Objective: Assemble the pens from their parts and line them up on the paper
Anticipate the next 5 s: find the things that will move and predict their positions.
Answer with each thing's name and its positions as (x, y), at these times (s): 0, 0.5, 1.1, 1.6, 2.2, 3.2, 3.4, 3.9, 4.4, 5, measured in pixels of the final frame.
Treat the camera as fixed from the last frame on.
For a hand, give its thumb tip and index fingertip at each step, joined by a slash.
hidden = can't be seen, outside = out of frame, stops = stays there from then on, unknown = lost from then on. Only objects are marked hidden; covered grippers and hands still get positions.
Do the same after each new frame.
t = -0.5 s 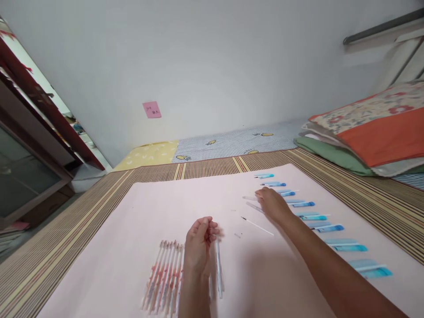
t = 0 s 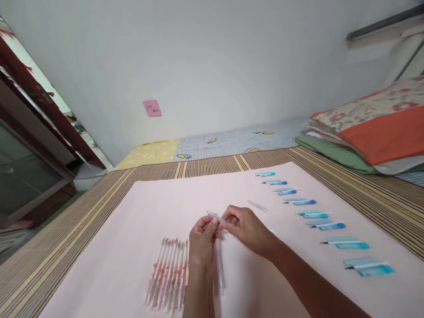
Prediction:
translucent white pen tip section: (215, 216) (207, 217) (203, 216) (199, 219) (198, 220) (208, 216) (220, 217) (227, 218) (213, 213) (217, 216)
white ink refill: (258, 224) (258, 224) (258, 224) (258, 224) (258, 224) (258, 224) (258, 224) (258, 224) (258, 224) (249, 213)
left hand: (218, 217)/(216, 217) (205, 216)/(202, 212) (202, 214)/(197, 209) (200, 214)/(198, 219) (196, 215)/(195, 227) (204, 218)/(204, 215) (215, 219)/(214, 217) (224, 220)/(222, 218) (210, 218)/(212, 215) (213, 219)/(213, 215)
right hand: (222, 222)/(223, 225) (226, 209)/(228, 203) (240, 220)/(238, 228) (240, 226)/(242, 235) (243, 218)/(241, 219) (245, 231)/(244, 235) (239, 213)/(240, 215) (237, 214)/(238, 217) (267, 208)/(265, 209) (257, 212)/(257, 214)

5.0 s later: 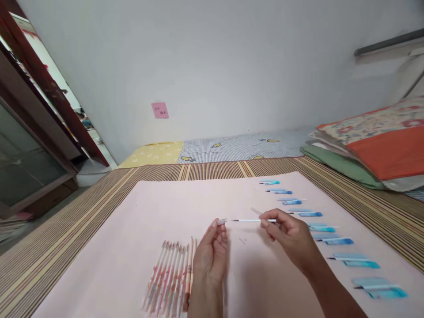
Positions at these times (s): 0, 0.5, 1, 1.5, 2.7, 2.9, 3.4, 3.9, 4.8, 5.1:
white pen barrel: (257, 212) (257, 212) (257, 212) (257, 212) (262, 221) (260, 221) (249, 226) (244, 225) (239, 232) (236, 235)
translucent white pen tip section: (221, 222) (223, 222) (225, 223) (225, 224) (216, 222) (216, 221) (217, 221) (216, 222) (216, 218) (209, 220)
white ink refill: (254, 221) (251, 221) (243, 222) (239, 224) (233, 221) (232, 221) (230, 223) hidden hidden hidden
left hand: (216, 224)/(216, 221) (219, 222)/(218, 222) (226, 220)/(226, 219) (225, 219)/(230, 219) (215, 220)/(217, 221) (214, 220)/(217, 220) (220, 218)/(223, 219) (218, 219)/(222, 220) (223, 219)/(225, 216) (212, 221)/(215, 216)
right hand: (263, 220)/(263, 222) (260, 222)/(259, 225) (255, 219)/(252, 222) (248, 221)/(242, 222) (262, 223)/(262, 218) (261, 223)/(260, 219) (253, 229)/(250, 225) (251, 226)/(247, 226) (248, 230)/(246, 252) (236, 239)/(236, 227)

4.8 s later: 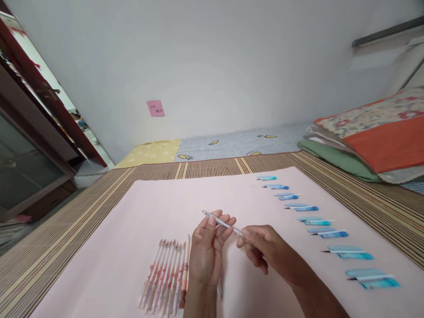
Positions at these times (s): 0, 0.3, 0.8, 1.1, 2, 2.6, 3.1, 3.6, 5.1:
white pen barrel: (233, 229) (231, 232) (234, 234) (227, 227) (228, 226) (225, 233) (227, 231) (228, 233) (216, 261)
translucent white pen tip section: (211, 216) (204, 218) (212, 216) (207, 216) (212, 217) (210, 221) (212, 219) (214, 223) (215, 238)
left hand: (217, 217)/(220, 213) (207, 218)/(210, 214) (215, 217)/(221, 214) (210, 217)/(214, 213) (218, 218)/(223, 215) (212, 217)/(213, 226) (216, 219)/(214, 222) (215, 220)/(215, 218) (171, 217)/(172, 216)
right hand: (242, 227)/(240, 249) (230, 236)/(231, 224) (236, 222)/(245, 243) (232, 232)/(227, 234) (235, 228)/(235, 241) (231, 231)/(231, 250) (232, 231)/(232, 249) (233, 233)/(234, 251) (219, 271)/(218, 267)

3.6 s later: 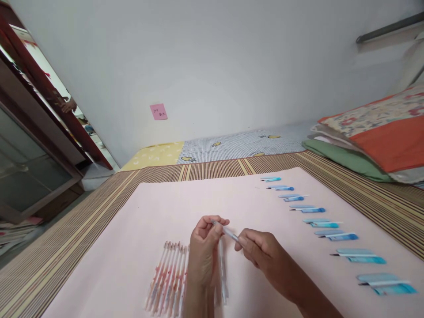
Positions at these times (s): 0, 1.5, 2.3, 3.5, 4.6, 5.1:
white pen barrel: (233, 235) (221, 264) stops
translucent white pen tip section: (218, 225) (220, 241) stops
turquoise pen barrel: (395, 290) (395, 290) (395, 290) (395, 290) (382, 282) (280, 248)
white ink refill: (384, 284) (384, 284) (384, 284) (384, 284) (353, 269) (268, 235)
left hand: (219, 223)/(219, 220) (176, 219)/(177, 219) (183, 217)/(184, 217) (258, 273)/(255, 269) unknown
right hand: (238, 235)/(239, 254) (224, 273)/(223, 270) (250, 243)/(243, 249) (249, 245)/(241, 242) (375, 274)/(357, 270) (273, 244)/(271, 233)

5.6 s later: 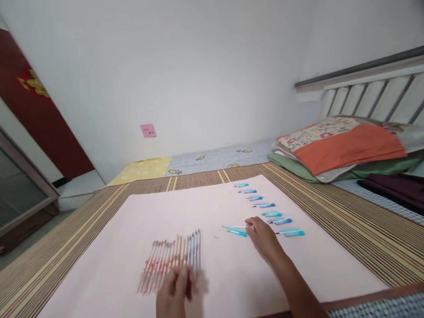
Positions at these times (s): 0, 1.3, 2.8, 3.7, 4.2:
light blue pen tip section: (237, 227) (237, 227) (196, 218) (196, 219) (214, 217)
right hand: (248, 227)/(244, 224) (238, 230)/(238, 232) (223, 220)/(219, 224) (220, 228)/(217, 231) (222, 210)/(223, 211)

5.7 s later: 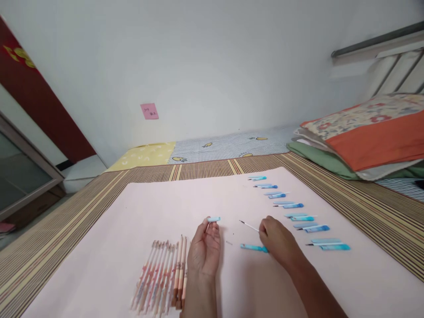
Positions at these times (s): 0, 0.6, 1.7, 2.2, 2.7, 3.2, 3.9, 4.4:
turquoise pen barrel: (254, 248) (254, 248) (254, 248) (254, 248) (254, 248) (252, 247) (261, 218) (249, 223)
light blue pen tip section: (213, 219) (215, 217) (224, 221) (221, 219) (222, 220) (197, 216) (218, 218) (222, 220)
white ink refill: (252, 227) (245, 215) (242, 219) (239, 217) (239, 220) (202, 211) (235, 217) hidden
left hand: (207, 222)/(206, 219) (208, 222)/(207, 219) (223, 220)/(223, 216) (221, 219)/(222, 214) (219, 217)/(228, 214) (194, 222)/(196, 208) (213, 218)/(217, 212) (223, 217)/(229, 215)
right hand: (266, 230)/(263, 236) (257, 214)/(254, 216) (240, 219)/(237, 216) (248, 212)/(245, 214) (246, 215)/(251, 227) (256, 247)/(251, 248) (256, 219)/(251, 217) (249, 223)/(245, 224)

